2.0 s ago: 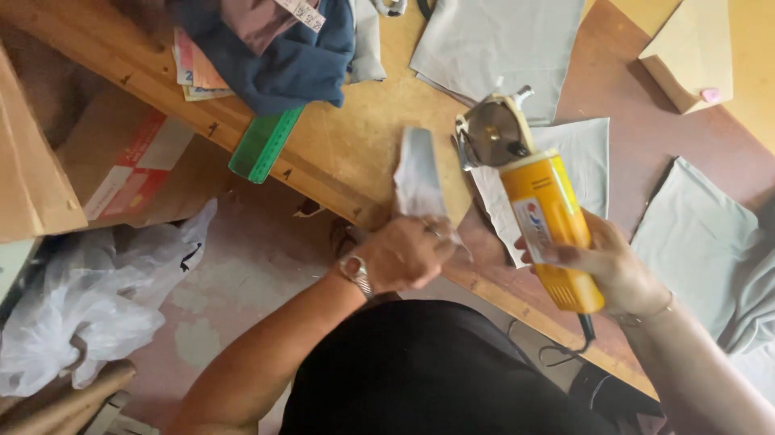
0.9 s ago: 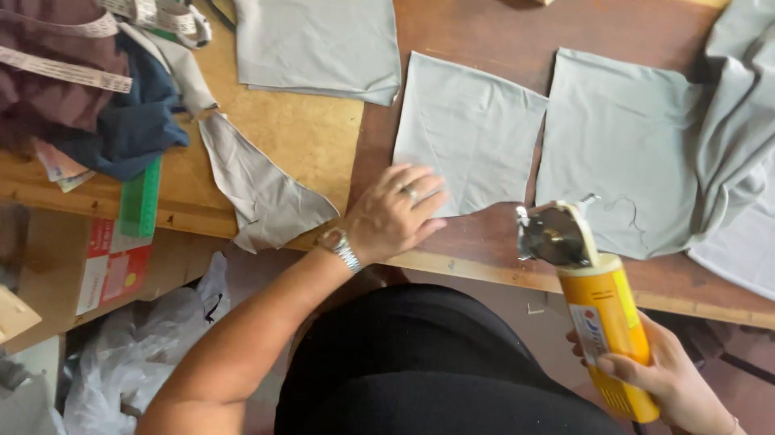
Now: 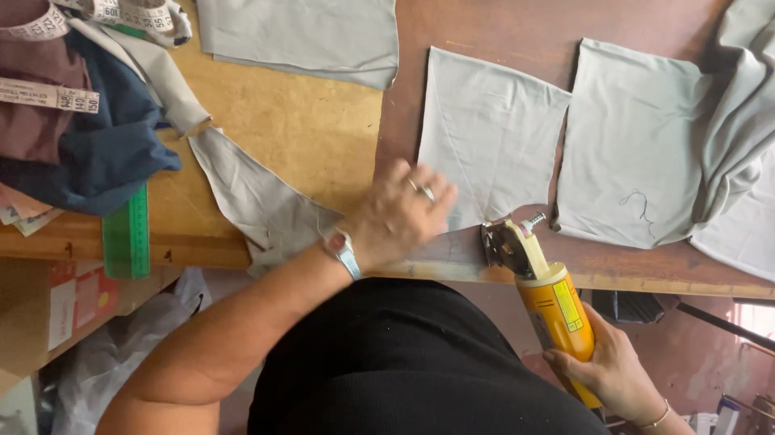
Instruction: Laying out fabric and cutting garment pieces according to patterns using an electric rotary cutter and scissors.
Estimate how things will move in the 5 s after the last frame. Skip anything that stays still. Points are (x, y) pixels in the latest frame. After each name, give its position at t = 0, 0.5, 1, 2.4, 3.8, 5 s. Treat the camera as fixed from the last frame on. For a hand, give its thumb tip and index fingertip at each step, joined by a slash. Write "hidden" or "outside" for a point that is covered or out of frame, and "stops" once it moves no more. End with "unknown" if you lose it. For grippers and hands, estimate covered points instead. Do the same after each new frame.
yellow electric rotary cutter: (552, 309) (543, 293) (536, 278) (486, 167) (742, 320) hidden
small gray fabric panel: (490, 135) (483, 132) (478, 131) (501, 100) (524, 140) (535, 53)
curved gray fabric offcut: (257, 203) (257, 203) (257, 203) (257, 203) (397, 246) hidden
left hand: (433, 185)/(441, 166) (440, 211)/(438, 220) (430, 216)/(436, 218) (424, 227)/(425, 229) (415, 252)/(409, 240) (593, 64)/outside
right hand: (546, 352)/(551, 319) (536, 338)/(542, 310) (531, 322)/(538, 293) (476, 211)/(486, 196) (735, 380)/(694, 296) unknown

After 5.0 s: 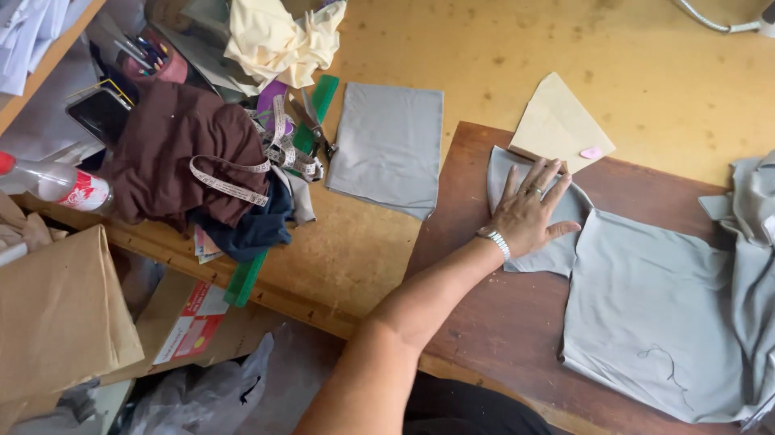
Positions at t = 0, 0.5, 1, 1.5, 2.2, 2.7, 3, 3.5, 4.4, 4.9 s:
yellow electric rotary cutter: hidden hidden hidden (518, 406) (470, 379) (459, 362) (456, 356) (457, 346) (461, 327) (459, 317)
larger gray fabric panel: (387, 147) (387, 147) (393, 170) (365, 231) (344, 227) (341, 226) (343, 227) (342, 226) (349, 230) (347, 230)
left hand: (574, 222)/(563, 174) (434, 281)/(424, 228) (426, 253)/(423, 256) (365, 306)/(375, 299) (351, 300)/(359, 303) (349, 301)/(357, 302) (351, 302)/(360, 303) (347, 301)/(357, 303) (352, 304)/(355, 306) (344, 302)/(351, 310)

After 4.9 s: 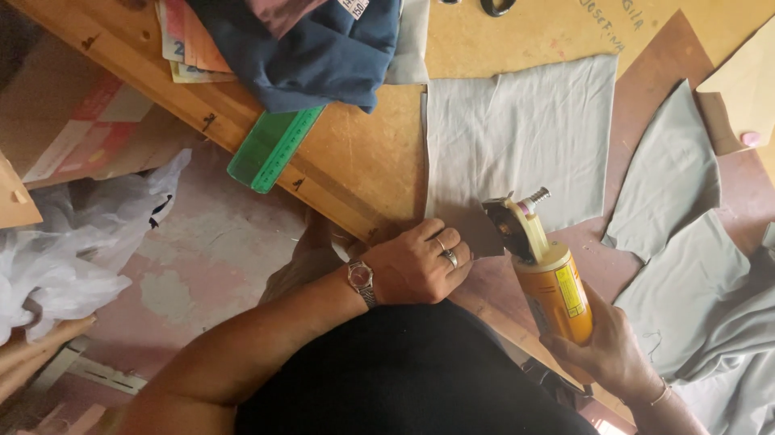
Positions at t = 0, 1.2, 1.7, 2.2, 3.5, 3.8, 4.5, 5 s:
yellow electric rotary cutter: (550, 284) (520, 191) (641, 276) hidden (568, 374) (572, 368) (572, 346) (576, 326)
larger gray fabric panel: (518, 151) (553, 130) (533, 153) (548, 162) (579, 213) (577, 211) (573, 206) (576, 203)
long gray fabric offcut: hidden (448, 200) (384, 131) (387, 195) stops
left hand: (465, 254)/(456, 258) (461, 271)/(456, 268) (439, 203)/(435, 191) (574, 266)/(592, 197) (533, 269)/(524, 282) (535, 275)/(520, 282) (526, 272)/(515, 286) (519, 280)/(512, 283)
right hand: (542, 336)/(551, 292) (508, 241)/(518, 220) (651, 351)/(596, 269) unknown

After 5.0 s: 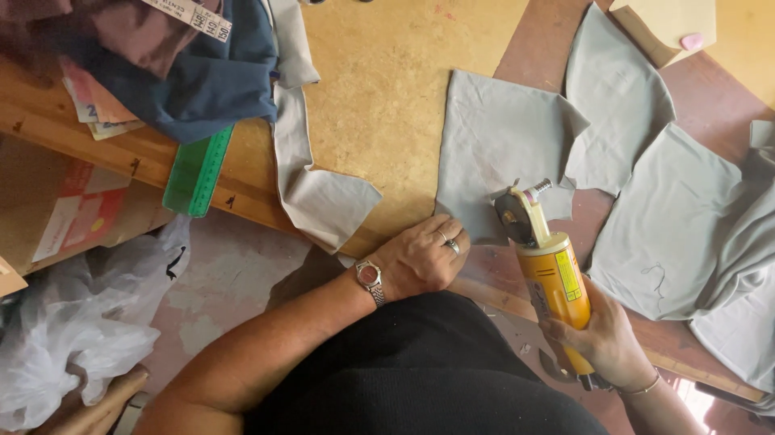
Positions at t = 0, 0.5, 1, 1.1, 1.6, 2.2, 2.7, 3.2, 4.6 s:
yellow electric rotary cutter: (551, 274) (538, 248) (520, 211) (513, 201) (493, 160) outside outside outside outside
larger gray fabric panel: (505, 151) (504, 144) (508, 135) (511, 133) (535, 123) (513, 155) (513, 155) (513, 155) (532, 216)
long gray fabric offcut: (312, 191) (312, 191) (312, 191) (312, 191) (312, 191) (312, 191) (309, 177) (329, 167) (329, 167)
triangular gray fabric offcut: hidden hidden hidden hidden (455, 179) (464, 191) (409, 180) (370, 105) (370, 105)
left hand: (459, 239)/(458, 244) (456, 237)/(453, 246) (456, 245)/(456, 240) (454, 244)/(456, 241) (455, 248)/(459, 240) (467, 233)/(464, 216) (391, 209)/(390, 210) (509, 206)/(508, 198) (573, 245)/(605, 202)
right hand: (544, 321)/(553, 297) (538, 298)/(544, 271) (524, 264)/(528, 238) (519, 256)/(525, 231) (497, 217)/(507, 204) (693, 238)/(624, 154) (764, 371)/(744, 312) (724, 271)/outside (640, 256)/(639, 245)

